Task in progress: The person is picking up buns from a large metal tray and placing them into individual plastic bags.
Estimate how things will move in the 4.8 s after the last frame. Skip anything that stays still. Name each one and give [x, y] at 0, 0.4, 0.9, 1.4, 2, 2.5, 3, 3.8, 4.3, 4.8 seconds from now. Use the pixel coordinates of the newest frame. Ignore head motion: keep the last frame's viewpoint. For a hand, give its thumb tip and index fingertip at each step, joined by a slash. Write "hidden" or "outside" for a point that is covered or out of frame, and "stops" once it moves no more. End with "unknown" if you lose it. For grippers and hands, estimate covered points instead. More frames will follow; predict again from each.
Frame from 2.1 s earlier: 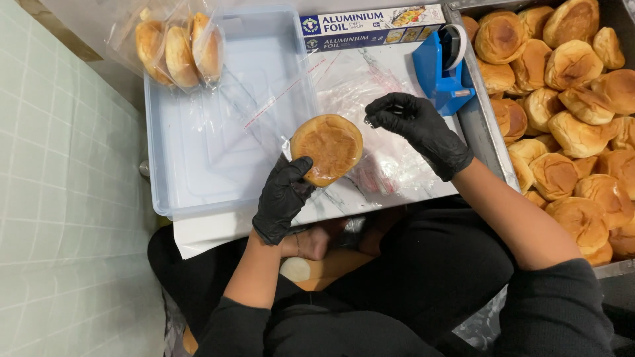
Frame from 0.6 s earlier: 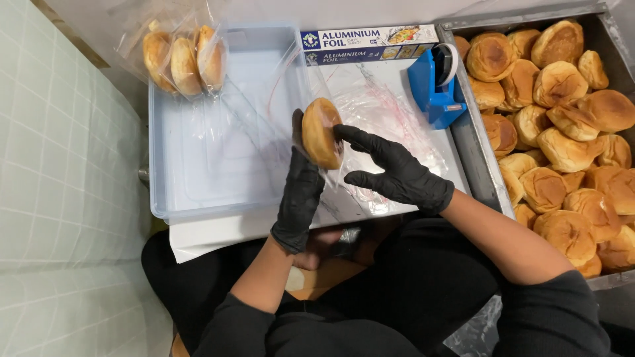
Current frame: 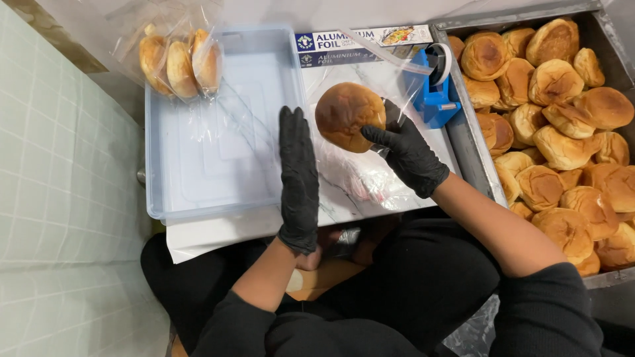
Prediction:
bun in clear plastic bag: [350, 117] [347, 130] [331, 144] [250, 74] [228, 54] [226, 53] [225, 55] [224, 56] [226, 58] [240, 58]
left hand: [317, 169]/[282, 125] [316, 140]/[292, 91] [325, 158]/[318, 133] [252, 88]/[238, 84] [240, 65]/[216, 63] [233, 62]/[214, 55] [231, 90]/[199, 54] [210, 88]/[199, 66] [198, 85]/[196, 67] [210, 86]/[207, 66]
right hand: [353, 128]/[363, 91] [352, 137]/[353, 99] [341, 145]/[339, 111] [372, 116]/[369, 86] [353, 119]/[348, 96] [248, 79]/[254, 70] [227, 71]/[244, 56] [222, 53]/[237, 42] [226, 51]/[234, 40] [322, 64]/[318, 53]

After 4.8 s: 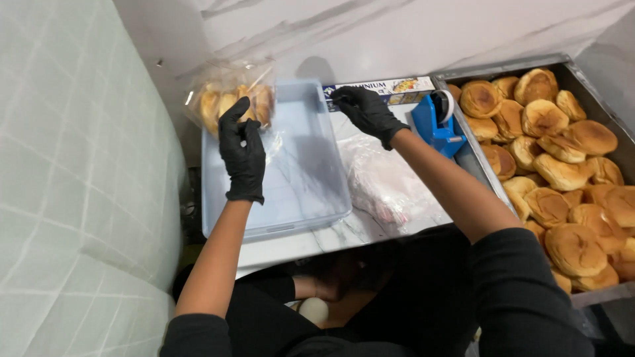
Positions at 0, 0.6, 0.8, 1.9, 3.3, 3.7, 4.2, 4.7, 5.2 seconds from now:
clear plastic bag: hidden [400, 165] [397, 164] [407, 145] [410, 161] [413, 153] [425, 148] [409, 168] [416, 171]
left hand: [248, 122]/[248, 107] [411, 187]/[415, 166] [400, 180]/[402, 161] [381, 179]/[362, 159] [387, 180]/[384, 176] [386, 178]/[375, 162] [411, 197]/[384, 155] [395, 184]/[392, 180] [388, 179]/[390, 173]
right hand: [334, 104]/[330, 96] [380, 166]/[379, 143] [390, 159]/[389, 139] [414, 120]/[419, 114] [413, 164]/[411, 145] [413, 164]/[413, 141] [413, 159]/[420, 131] [482, 128]/[429, 114] [424, 170]/[421, 150]

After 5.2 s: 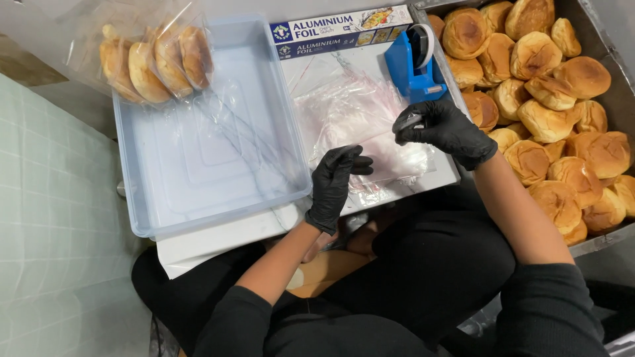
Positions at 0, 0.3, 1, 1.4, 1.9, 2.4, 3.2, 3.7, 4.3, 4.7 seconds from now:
clear plastic bag: [382, 154] [379, 139] [391, 147] [418, 105] [382, 152] [389, 163] [396, 198] [389, 191] [378, 179] [386, 173]
left hand: [354, 156]/[357, 147] [370, 164]/[360, 148] [371, 172]/[362, 144] [335, 154]/[347, 131] [355, 158]/[349, 144] [361, 160]/[353, 144] [353, 162]/[350, 168] [351, 161]/[353, 166] [338, 154]/[338, 157] [346, 147]/[355, 160]
right hand: [397, 142]/[394, 116] [393, 111]/[405, 78] [371, 123]/[367, 113] [415, 103]/[427, 107] [395, 134]/[393, 122] [395, 137]/[397, 128] [391, 137]/[391, 133] [392, 138]/[392, 137] [399, 133]/[398, 131] [406, 127]/[404, 122]

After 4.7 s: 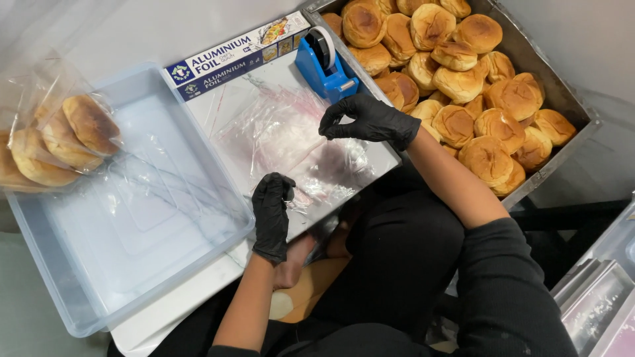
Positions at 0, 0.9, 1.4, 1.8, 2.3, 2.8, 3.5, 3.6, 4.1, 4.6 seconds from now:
clear plastic bag: [322, 183] [328, 184] [325, 188] [328, 189] [328, 189] [336, 192] [329, 175] [330, 175] [327, 171] [322, 168]
golden round bun: [453, 56] [453, 51] [452, 53] [451, 52] [443, 39] [425, 27] [342, 64] [324, 66] [298, 121] [300, 119]
left hand: [279, 169]/[292, 178] [295, 176]/[304, 176] [293, 175]/[303, 175] [288, 176]/[298, 175] [284, 177]/[293, 177] [312, 170]/[321, 172] [301, 153]/[306, 161] [303, 155]/[308, 163] [291, 152]/[297, 160] [282, 152]/[291, 164]
right hand: [323, 137]/[320, 132] [430, 66]/[456, 41] [439, 51]/[457, 48] [441, 48]/[472, 45] [438, 45]/[457, 34] [423, 32]/[440, 8] [356, 46]/[354, 35] [336, 51]/[331, 38] [309, 121]/[300, 84] [312, 125]/[298, 107]

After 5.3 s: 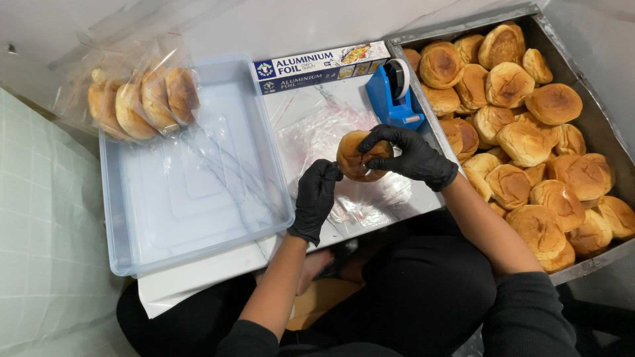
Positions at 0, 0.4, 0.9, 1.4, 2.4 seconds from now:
clear plastic bag: [365, 191] [364, 189] [364, 190] [365, 197] [370, 158]
golden round bun: [363, 156] [363, 167] [364, 182] [365, 194] [360, 148]
left hand: [335, 163]/[339, 177] [334, 165]/[336, 179] [335, 164]/[335, 179] [332, 164]/[341, 165] [335, 163]/[333, 144]
right hand: [363, 167]/[361, 149] [364, 178]/[360, 161] [360, 184]/[358, 174] [365, 194]/[359, 181] [369, 144]/[371, 130]

